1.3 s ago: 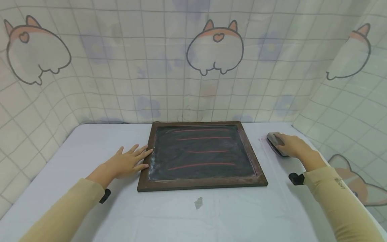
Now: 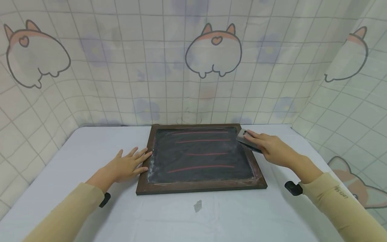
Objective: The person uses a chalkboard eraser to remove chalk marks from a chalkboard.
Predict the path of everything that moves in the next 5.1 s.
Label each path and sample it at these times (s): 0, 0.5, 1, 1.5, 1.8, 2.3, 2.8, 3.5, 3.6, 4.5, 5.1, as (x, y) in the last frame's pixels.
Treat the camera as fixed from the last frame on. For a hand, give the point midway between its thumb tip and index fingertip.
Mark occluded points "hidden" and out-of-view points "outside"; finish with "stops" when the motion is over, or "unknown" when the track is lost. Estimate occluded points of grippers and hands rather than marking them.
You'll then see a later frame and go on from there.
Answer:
gray chalkboard eraser: (250, 141) (233, 157) (229, 161) (229, 161) (223, 162) (208, 163) (187, 165) (176, 167) (180, 165) (235, 161) (212, 161)
right hand: (248, 140) (233, 155) (232, 160) (234, 161) (228, 161) (214, 162) (193, 163) (183, 165) (187, 165) (239, 161) (218, 161)

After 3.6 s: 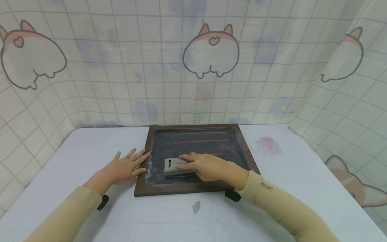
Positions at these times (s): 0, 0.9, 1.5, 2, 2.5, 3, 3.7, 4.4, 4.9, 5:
gray chalkboard eraser: (178, 166) (233, 161) (211, 162) (175, 166) (197, 163) (219, 159) (208, 159) (165, 170) (181, 158) (180, 158)
right hand: (185, 165) (237, 161) (216, 162) (181, 165) unknown

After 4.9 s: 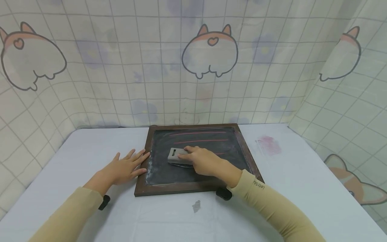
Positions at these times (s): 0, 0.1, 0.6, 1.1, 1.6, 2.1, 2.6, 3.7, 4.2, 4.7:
gray chalkboard eraser: (181, 157) (180, 158) (179, 163) (214, 155) (230, 151) (216, 151) (182, 156) (224, 145) (180, 165) (191, 159)
right hand: (186, 157) (184, 159) (186, 163) (219, 154) (233, 151) (219, 151) (187, 157) (226, 146) (189, 164) (197, 159)

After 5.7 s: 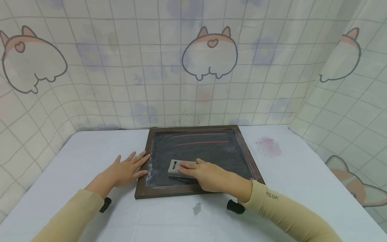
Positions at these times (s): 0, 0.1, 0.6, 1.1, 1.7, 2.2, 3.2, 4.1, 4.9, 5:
gray chalkboard eraser: (181, 169) (182, 169) (203, 152) (229, 141) (222, 140) (195, 140) (205, 140) (193, 140) (200, 139) (208, 138)
right hand: (189, 169) (189, 169) (207, 153) (230, 141) (222, 141) (197, 142) (207, 140) (196, 142) (203, 142) (210, 140)

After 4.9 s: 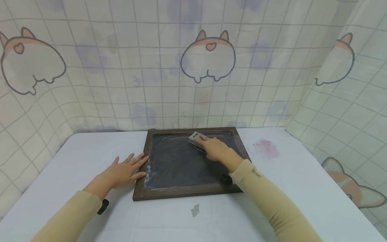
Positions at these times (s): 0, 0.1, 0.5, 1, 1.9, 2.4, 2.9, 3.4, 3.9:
gray chalkboard eraser: (198, 141) (206, 140) (216, 138) (174, 157) (219, 136) (220, 135) (193, 136) (164, 141) (196, 135)
right hand: (202, 144) (208, 142) (216, 140) (180, 158) (218, 138) (218, 136) (191, 138) (165, 143) (195, 137)

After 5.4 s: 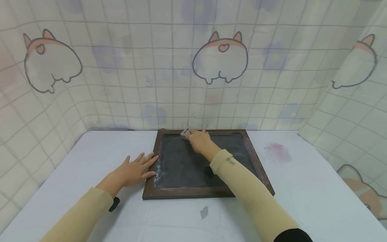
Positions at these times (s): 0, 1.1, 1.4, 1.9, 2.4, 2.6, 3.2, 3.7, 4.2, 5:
gray chalkboard eraser: (189, 136) (214, 142) (186, 164) (214, 144) (229, 139) (223, 147) (209, 168) (213, 139) (193, 156) (224, 150)
right hand: (189, 137) (215, 145) (194, 164) (216, 148) (231, 142) (227, 149) (215, 168) (217, 141) (198, 159) (226, 153)

